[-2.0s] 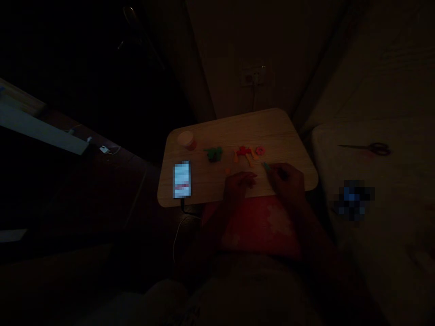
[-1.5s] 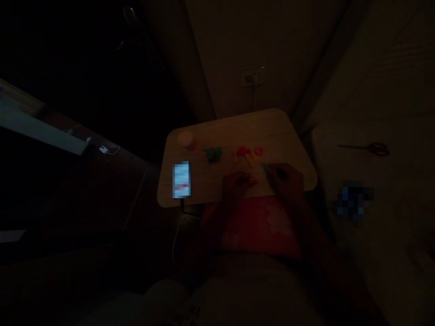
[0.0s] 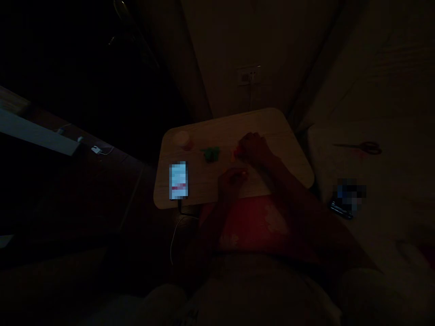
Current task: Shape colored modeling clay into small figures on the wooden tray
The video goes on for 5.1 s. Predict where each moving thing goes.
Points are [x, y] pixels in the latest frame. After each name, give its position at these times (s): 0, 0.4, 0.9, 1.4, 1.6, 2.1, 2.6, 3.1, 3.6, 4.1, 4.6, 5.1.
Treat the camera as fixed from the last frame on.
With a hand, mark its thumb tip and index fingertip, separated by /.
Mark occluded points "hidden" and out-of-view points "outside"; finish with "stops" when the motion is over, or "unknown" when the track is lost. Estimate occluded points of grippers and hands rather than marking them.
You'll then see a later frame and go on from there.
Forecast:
red clay figure with orange legs: [237, 152] [237, 152] [237, 151] [238, 150] [238, 149] [238, 149] [239, 149] [238, 148] [243, 142] [243, 149] stops
small orange clay piece: [244, 173] [246, 178] [244, 175] [245, 175] [245, 173] [242, 171] [244, 171] [243, 171] [236, 165] [230, 160] stops
left hand: [248, 174]/[246, 171] [251, 177]/[248, 179] [249, 175]/[249, 175] [249, 175]/[248, 174] [248, 174]/[247, 171] [244, 170]/[244, 169] [246, 171]/[246, 171] [245, 171]/[245, 169] [239, 166]/[238, 167] [242, 159]/[237, 159] stops
right hand: [236, 152]/[241, 145] [233, 153]/[239, 144] [233, 154]/[244, 143] [234, 152]/[243, 145] [237, 150]/[242, 144] [237, 151]/[241, 143] [237, 152]/[247, 141] [238, 150]/[244, 146] [240, 146]/[244, 138] [242, 152]/[248, 151] stops

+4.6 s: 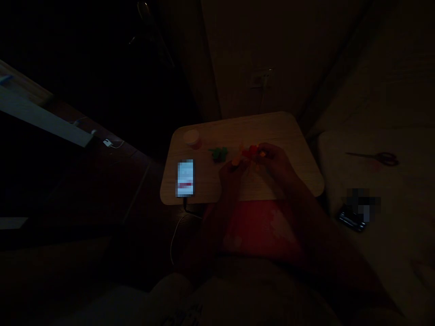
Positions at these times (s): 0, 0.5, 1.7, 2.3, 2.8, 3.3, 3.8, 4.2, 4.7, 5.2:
red clay figure with orange legs: [251, 153] [251, 153] [256, 150] [248, 151] [243, 151] [242, 151] [244, 151] stops
small orange clay piece: [235, 163] [236, 164] hidden hidden [237, 176] [237, 173] [236, 173] [242, 166] hidden hidden
left hand: [249, 160]/[245, 162] [251, 161]/[246, 162] [241, 165]/[237, 166] [236, 174]/[236, 172] [241, 174]/[241, 173] [240, 170]/[240, 172] [246, 174]/[237, 177] [246, 167]/[250, 163] unknown
right hand: [249, 156]/[256, 155] [250, 158]/[256, 155] [255, 153]/[261, 152] [249, 154]/[252, 149] [246, 153]/[244, 149] [246, 151]/[241, 144] [248, 152]/[243, 148] [252, 145]/[247, 143] [224, 171]/[247, 135] [237, 153]/[253, 122]

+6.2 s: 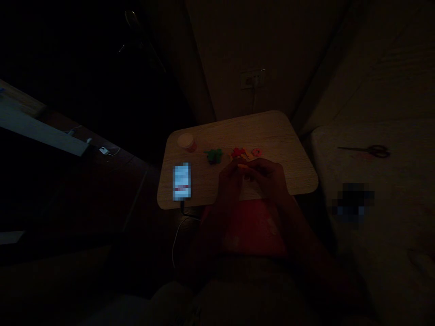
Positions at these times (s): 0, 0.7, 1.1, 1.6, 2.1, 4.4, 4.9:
small orange clay piece: [243, 167] [234, 169] [240, 160] [239, 171] [241, 180] hidden hidden
left hand: [243, 167]/[245, 163] [242, 169]/[237, 172] [235, 164]/[239, 165] [240, 171]/[243, 174] [244, 179]/[238, 183] [219, 147]/[229, 131] [224, 152]/[228, 135]
right hand: [242, 170]/[244, 169] [265, 152]/[253, 165] [248, 158]/[244, 164] [238, 173]/[238, 179] [238, 184]/[244, 183] [230, 172]/[238, 127] [218, 181]/[233, 136]

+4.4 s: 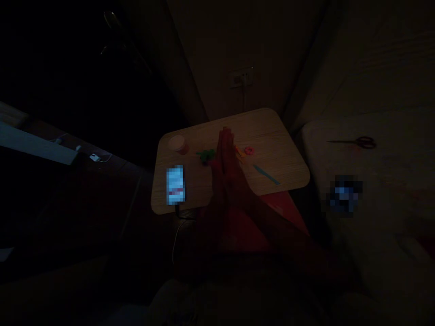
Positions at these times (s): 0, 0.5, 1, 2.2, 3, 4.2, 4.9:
left hand: [209, 149]/[220, 132] [214, 154]/[218, 136] [216, 157]/[234, 146] [233, 171]/[233, 171] [236, 175]/[231, 173] [243, 175]/[246, 175] [244, 176]/[247, 177]
right hand: [221, 174]/[227, 128] [209, 183]/[223, 137] [215, 160]/[233, 124] [232, 177]/[232, 178] [234, 182]/[237, 183] [261, 174]/[261, 173] [251, 180]/[250, 183]

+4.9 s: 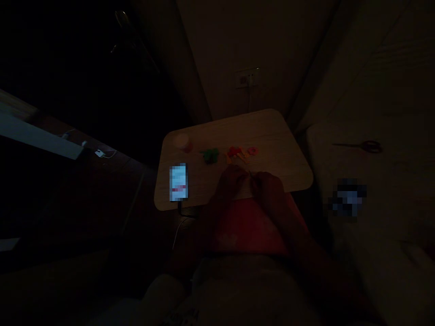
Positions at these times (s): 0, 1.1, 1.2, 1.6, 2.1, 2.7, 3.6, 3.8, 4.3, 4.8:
small orange clay piece: hidden hidden hidden hidden [246, 173] [246, 175] [255, 189] [251, 187] hidden hidden
left hand: [247, 176]/[249, 177] [246, 176]/[247, 174] [246, 176]/[246, 174] [243, 175]/[244, 175] [249, 176]/[248, 175] [251, 176]/[248, 173] [249, 178]/[245, 178] [247, 175]/[247, 178] [224, 164]/[225, 165] [236, 152]/[230, 153]
right hand: [253, 180]/[252, 183] [258, 176]/[257, 176] [257, 176]/[258, 173] [249, 179]/[248, 179] unknown

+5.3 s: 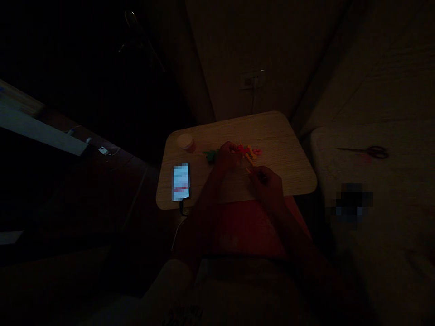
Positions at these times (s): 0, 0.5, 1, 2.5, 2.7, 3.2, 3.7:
left hand: [243, 155]/[236, 151] [250, 155]/[238, 152] [252, 161]/[240, 152] [254, 163]/[241, 153] [253, 162]/[241, 153] [246, 158]/[232, 150] [246, 159]/[233, 152]
right hand: [251, 174]/[250, 175] [253, 166]/[253, 167] [255, 164]/[256, 165] [252, 165]/[252, 164] [251, 164]/[251, 164] [253, 166]/[255, 168] [255, 167]/[255, 169]

